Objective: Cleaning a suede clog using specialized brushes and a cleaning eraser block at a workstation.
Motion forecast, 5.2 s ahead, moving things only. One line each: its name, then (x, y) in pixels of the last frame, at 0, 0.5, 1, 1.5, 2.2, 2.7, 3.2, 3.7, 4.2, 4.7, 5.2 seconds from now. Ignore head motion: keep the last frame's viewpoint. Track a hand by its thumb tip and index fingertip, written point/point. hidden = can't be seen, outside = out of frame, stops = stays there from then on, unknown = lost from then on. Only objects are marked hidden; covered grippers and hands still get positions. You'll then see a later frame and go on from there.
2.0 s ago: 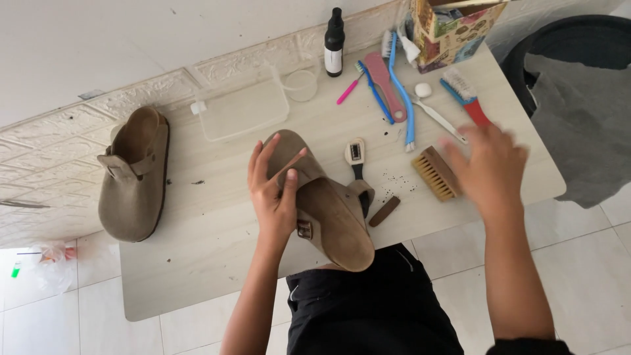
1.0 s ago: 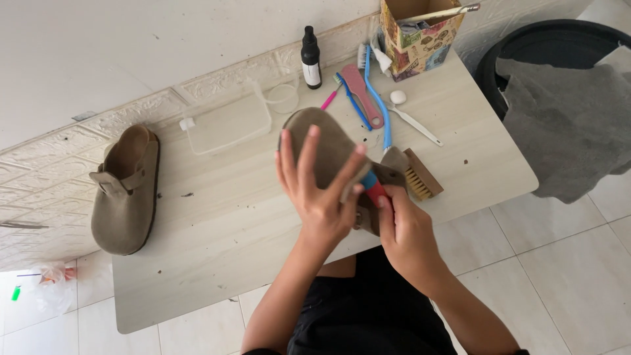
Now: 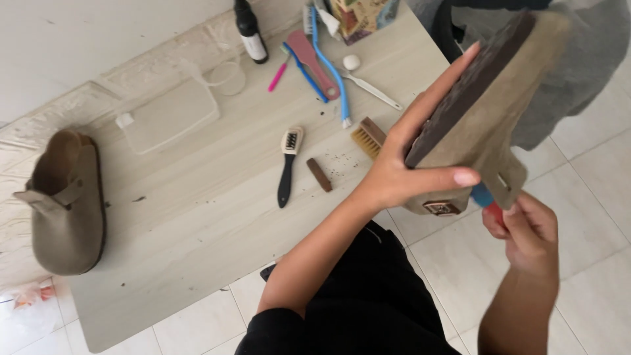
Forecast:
taupe suede clog: (483, 113) (582, 131) (609, 137) (600, 144) (626, 155) (576, 165) (550, 157) (541, 137) (527, 158) (526, 191) (514, 183)
red and blue brush: (489, 204) hidden hidden hidden hidden hidden hidden (477, 225) hidden hidden hidden
left hand: (478, 175)/(470, 55) (566, 230)/(556, 88) (598, 225)/(586, 104) (595, 219)/(581, 111) (605, 241)/(605, 121) (569, 231)/(556, 135) (524, 206)/(536, 119) (513, 197)/(523, 104) (507, 213)/(513, 127) (506, 255)/(522, 154) (496, 243)/(507, 144)
right hand: (509, 204)/(497, 219) (511, 220)/(503, 229) (506, 217)/(502, 228) (481, 220)/(480, 230) (492, 216)/(494, 231) (494, 219)/(499, 238) (517, 219)/(526, 242) (482, 226)/(477, 239) (473, 232)/(459, 240) (486, 222)/(488, 232) (478, 230)/(484, 235)

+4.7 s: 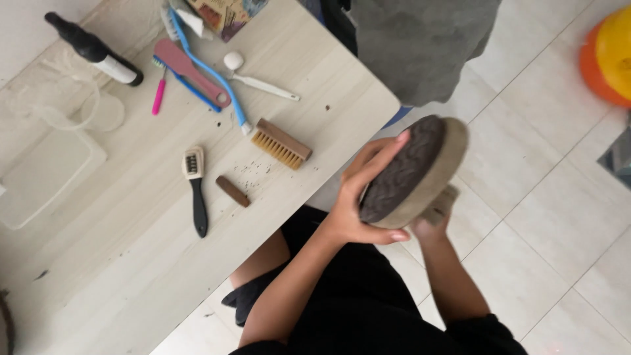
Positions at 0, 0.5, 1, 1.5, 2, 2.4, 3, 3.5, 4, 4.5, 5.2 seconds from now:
taupe suede clog: (414, 175) (401, 168) (383, 180) (256, 189) (221, 278) (174, 286) (144, 255) (155, 250) (158, 249) (154, 260) (171, 257)
red and blue brush: hidden hidden hidden (470, 177) (191, 236) (134, 243) (137, 214) (143, 205) (148, 203) (137, 209) (148, 199)
left hand: (410, 244)/(403, 136) (398, 235)/(386, 129) (377, 258)/(362, 141) (155, 185)/(214, 132) (128, 267)/(183, 221) (123, 291)/(113, 265) (215, 282)/(152, 253) (234, 267)/(165, 239) (233, 270)/(160, 246) (193, 279)/(165, 225) (182, 272)/(133, 288)
right hand: (413, 195)/(418, 203) (402, 208)/(410, 212) (409, 199)/(415, 200) (476, 190)/(469, 211) (221, 248)/(195, 237) (150, 267)/(161, 258) (154, 241)/(163, 233) (157, 232)/(164, 224) (167, 229)/(172, 220) (154, 236)/(162, 230) (167, 226)/(169, 216)

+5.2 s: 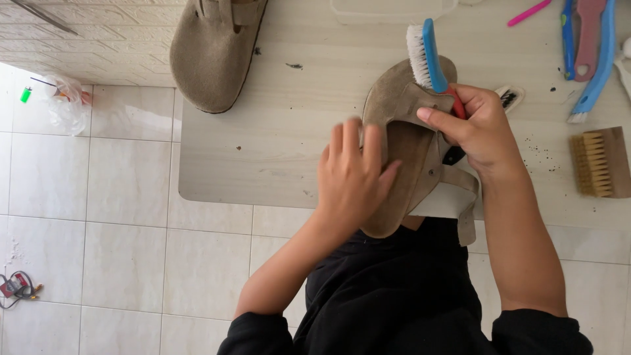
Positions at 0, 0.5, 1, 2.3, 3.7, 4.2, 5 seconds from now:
taupe suede clog: (404, 143) (396, 143) (405, 145) (422, 141) (418, 135) (421, 136) (429, 128)
red and blue brush: (442, 79) (424, 62) (445, 49) (449, 61) (528, 116) stops
brown eraser block: (511, 145) (511, 145) (511, 145) (511, 145) (511, 145) (524, 151) hidden
left hand: (397, 162)/(371, 140) (359, 117)/(342, 134) (367, 124)/(360, 119) (394, 148)/(415, 135) (383, 154)/(414, 135) (393, 160)/(442, 128) (405, 190)/(443, 145)
right hand: (420, 114)/(433, 109) (405, 97)/(461, 109) (419, 82)/(457, 97) (433, 102)/(450, 97) (515, 145)/(539, 144) (538, 162)/(536, 154) (430, 164)/(425, 176)

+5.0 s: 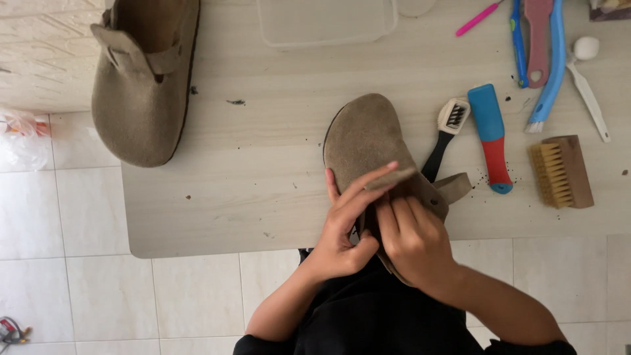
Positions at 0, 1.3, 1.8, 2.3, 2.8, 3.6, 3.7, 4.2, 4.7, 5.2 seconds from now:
taupe suede clog: (383, 173) (375, 177) (370, 176) (368, 177) (369, 177) (373, 178) (373, 179) (377, 185) (377, 184) (385, 189)
brown eraser block: hidden hidden (396, 199) (397, 187) (393, 200) (391, 204) (391, 205) (391, 208) (395, 219) (398, 229)
left hand: (365, 240)/(398, 192) (375, 194)/(369, 166) (364, 219)/(363, 165) (364, 218)/(360, 161) (361, 218)/(366, 167) (360, 223)/(378, 173) (361, 222)/(377, 171) (363, 221)/(379, 166) (366, 214)/(387, 196) (375, 207)/(392, 190)
right hand: (391, 204)/(388, 215) (411, 224)/(413, 212) (402, 208)/(408, 220) (398, 206)/(396, 211) (404, 227)/(399, 207) (399, 222)/(387, 201) (391, 198)/(385, 202) (408, 233)/(395, 215) (396, 202)/(393, 212) (420, 251)/(404, 233)

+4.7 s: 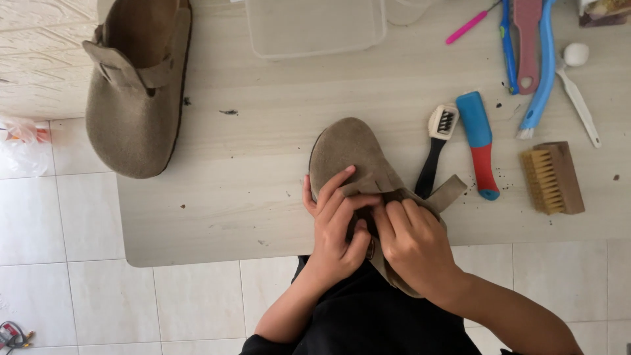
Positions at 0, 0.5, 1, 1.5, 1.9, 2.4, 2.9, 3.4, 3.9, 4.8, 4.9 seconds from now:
taupe suede clog: (369, 192) (377, 197) (379, 204) (373, 201) (376, 198) (375, 200) (376, 206) (382, 214) (382, 210) (377, 214) (377, 215)
brown eraser block: (387, 226) (391, 237) (390, 241) (371, 237) (363, 218) (379, 230) (395, 242) (416, 275) (480, 262) (438, 259) (438, 259)
left hand: (358, 222)/(378, 204) (367, 214)/(383, 198) (356, 230)/(376, 208) (351, 233)/(369, 205) (357, 229)/(372, 206) (361, 234)/(381, 205) (357, 236)/(379, 197) (361, 236)/(379, 195) (409, 271)/(405, 255) (359, 282)/(362, 262) (366, 279)/(363, 261)
right hand: (388, 210)/(385, 219) (413, 258)/(397, 240) (418, 264)/(395, 248) (383, 262)/(382, 249) (381, 236)/(384, 252) (381, 231)/(375, 212) (400, 261)/(397, 249) (439, 303)/(418, 284) (492, 284)/(495, 260) (453, 280)/(446, 255) (452, 281)/(445, 255)

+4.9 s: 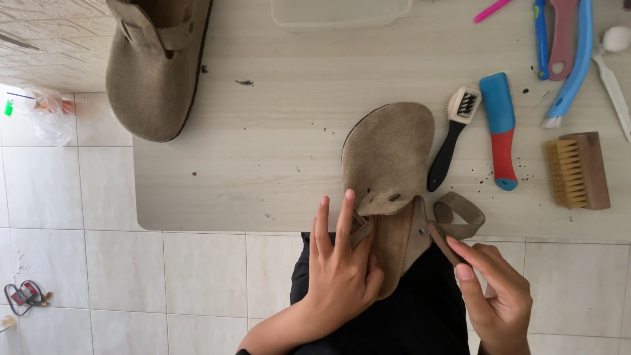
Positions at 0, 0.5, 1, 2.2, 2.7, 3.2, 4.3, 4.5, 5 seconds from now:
taupe suede clog: (386, 195) (386, 194) (389, 195) (347, 184) (351, 185) (371, 208) (418, 239) (414, 241) (377, 218)
brown eraser block: (446, 245) (444, 242) (445, 246) (435, 262) (430, 261) (393, 292) (388, 316) (388, 317) (375, 307)
left hand: (370, 258)/(369, 241) (396, 291)/(380, 242) (389, 263)/(360, 248) (317, 229)/(313, 193) (319, 230)/(316, 193) (338, 249)/(348, 234) (345, 273)/(357, 262) (343, 273)/(356, 261) (316, 256)/(328, 233)
right hand: (459, 267)/(454, 241) (458, 264)/(453, 239) (452, 267)/(455, 241) (450, 279)/(435, 253) (444, 275)/(431, 254) (414, 300)/(403, 278) (413, 312)/(401, 302) (411, 312)/(401, 301) (393, 306)/(384, 294)

